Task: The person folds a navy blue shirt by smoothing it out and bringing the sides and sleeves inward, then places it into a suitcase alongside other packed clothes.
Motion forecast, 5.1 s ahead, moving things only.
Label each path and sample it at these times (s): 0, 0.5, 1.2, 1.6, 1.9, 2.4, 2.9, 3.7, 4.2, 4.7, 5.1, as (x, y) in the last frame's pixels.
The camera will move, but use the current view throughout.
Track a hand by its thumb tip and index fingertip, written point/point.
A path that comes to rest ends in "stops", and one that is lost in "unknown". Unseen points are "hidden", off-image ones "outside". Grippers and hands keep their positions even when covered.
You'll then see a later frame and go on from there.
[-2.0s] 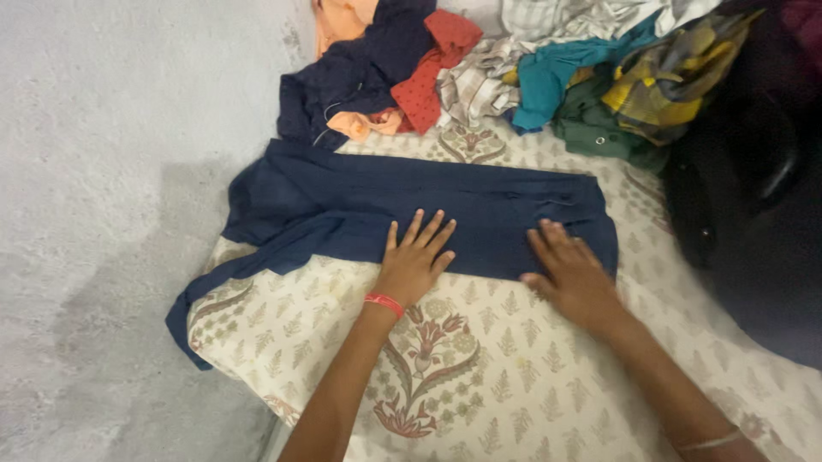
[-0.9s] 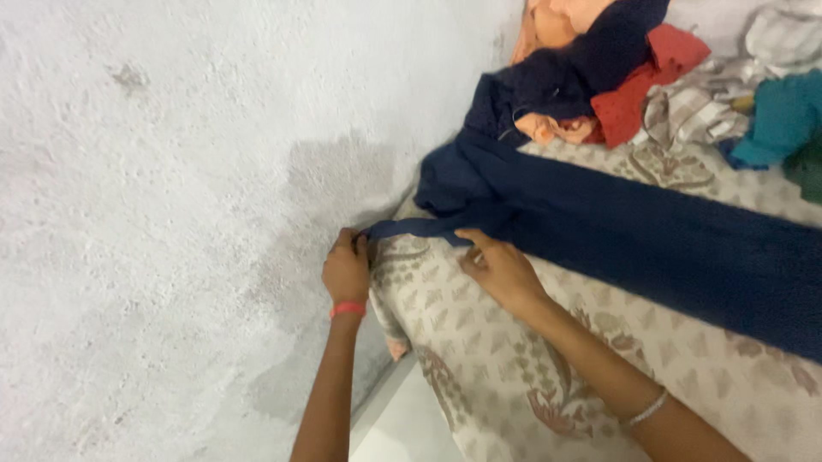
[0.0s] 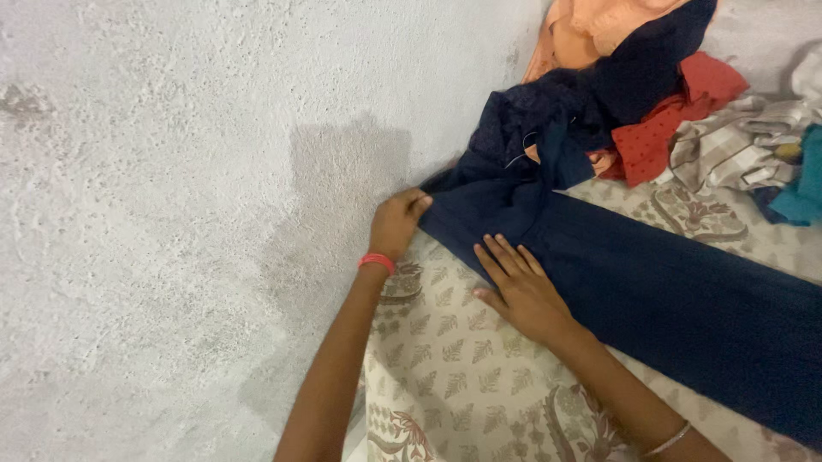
navy blue collared shirt: (629, 289) (641, 287) (615, 282) (584, 276) (578, 272) (605, 284) (639, 304) (643, 321) (639, 319) (671, 350) (659, 333)
left hand: (432, 200)/(428, 200) (423, 212)/(421, 207) (513, 216)/(513, 198) (520, 225)/(510, 196) (525, 225)/(505, 188) (529, 229)/(512, 196) (520, 226)/(525, 214) (528, 221)/(517, 223) (493, 223)/(486, 217) (482, 247)/(453, 215) (562, 280)/(557, 244)
right hand: (475, 291)/(480, 245) (474, 291)/(478, 248) (542, 205)/(541, 191) (542, 145)/(569, 125) (634, 134)/(626, 124) (750, 199)/(714, 184) (684, 303)/(678, 286) (741, 404)/(675, 344) (805, 369)/(787, 315) outside/(796, 356) outside/(795, 368)

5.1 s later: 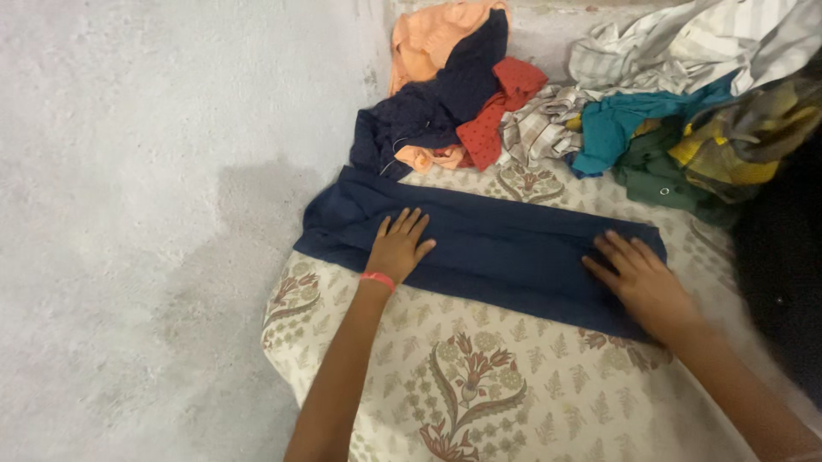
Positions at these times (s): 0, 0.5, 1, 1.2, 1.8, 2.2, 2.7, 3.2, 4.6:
navy blue collared shirt: (482, 250) (480, 240) (480, 240) (480, 240) (456, 236) (467, 241) (543, 234) (580, 267) (560, 274)
left hand: (433, 242)/(424, 216) (386, 232)/(369, 203) (340, 235)/(335, 217) (335, 233)/(318, 214) (317, 225)/(293, 220) (339, 190)/(341, 171) (486, 176)/(490, 162) (493, 225)/(470, 228) (469, 267)/(444, 264)
right hand: (618, 281)/(579, 251) (644, 313)/(593, 265) (383, 238)/(394, 208) (381, 243)/(392, 210) (334, 196)/(353, 175) (368, 173)/(365, 178) (592, 191)/(561, 175) (664, 231)/(633, 211) (705, 248)/(687, 234)

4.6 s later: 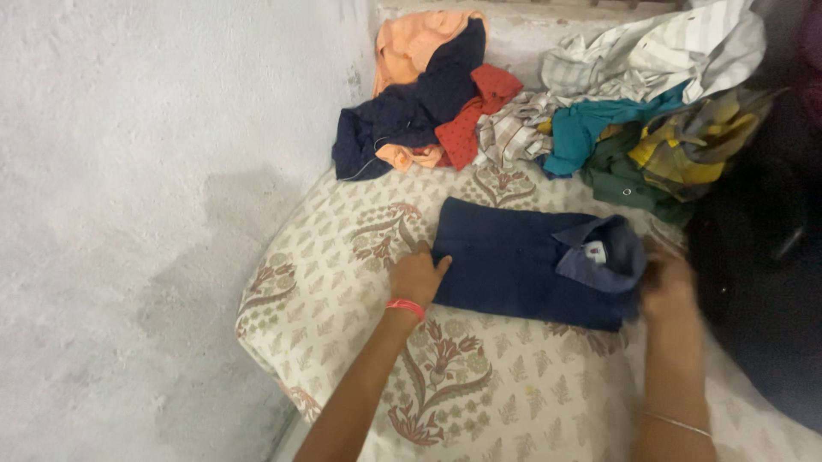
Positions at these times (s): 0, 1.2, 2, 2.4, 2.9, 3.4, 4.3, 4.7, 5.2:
left hand: (449, 256)/(425, 254) (459, 201)/(449, 202) (481, 227)/(463, 206) (481, 227)/(463, 206) (478, 229)/(463, 209) (481, 226)/(465, 204) (462, 232)/(451, 233) (443, 253)/(423, 267) (518, 222)/(505, 213)
right hand: (661, 241)/(646, 229) (503, 226)/(514, 209) (501, 231)/(521, 214) (531, 208)/(532, 200) (598, 216)/(598, 209) (580, 249)/(589, 229) (463, 322)/(445, 324) (554, 285)/(542, 275) (544, 294)/(546, 286)

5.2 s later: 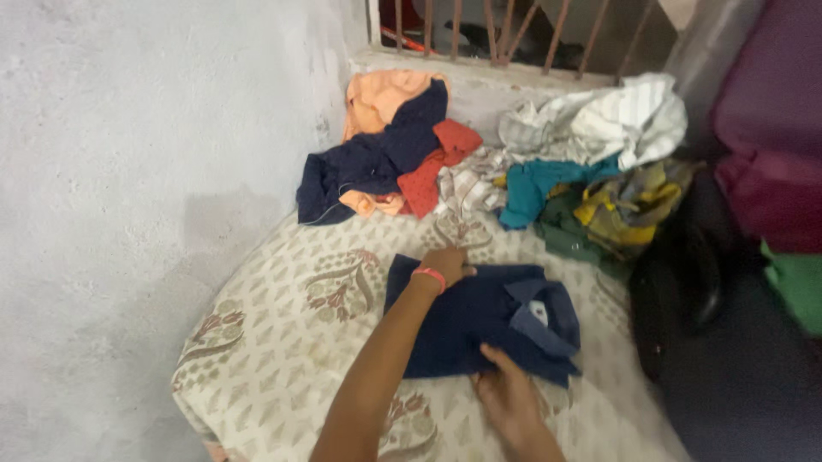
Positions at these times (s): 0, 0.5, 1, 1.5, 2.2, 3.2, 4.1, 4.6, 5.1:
navy blue collared shirt: (482, 318) (481, 280) (475, 197) (460, 299) (461, 302) (457, 298) (456, 300) (474, 295) (634, 219)
left hand: (473, 272)/(462, 263) (435, 218)/(434, 222) (412, 201)/(410, 202) (392, 319)/(381, 302) (466, 297)/(458, 270) (465, 295)/(453, 269) (417, 289)/(407, 264) (414, 279)/(412, 281) (555, 198)/(557, 196)
right hand: (489, 347)/(491, 339) (547, 272)/(543, 269) (539, 203)/(546, 211) (535, 320)/(546, 299) (488, 264)/(496, 252) (432, 258)/(427, 251) (520, 303)/(534, 296) (530, 282)/(528, 282) (744, 202)/(736, 198)

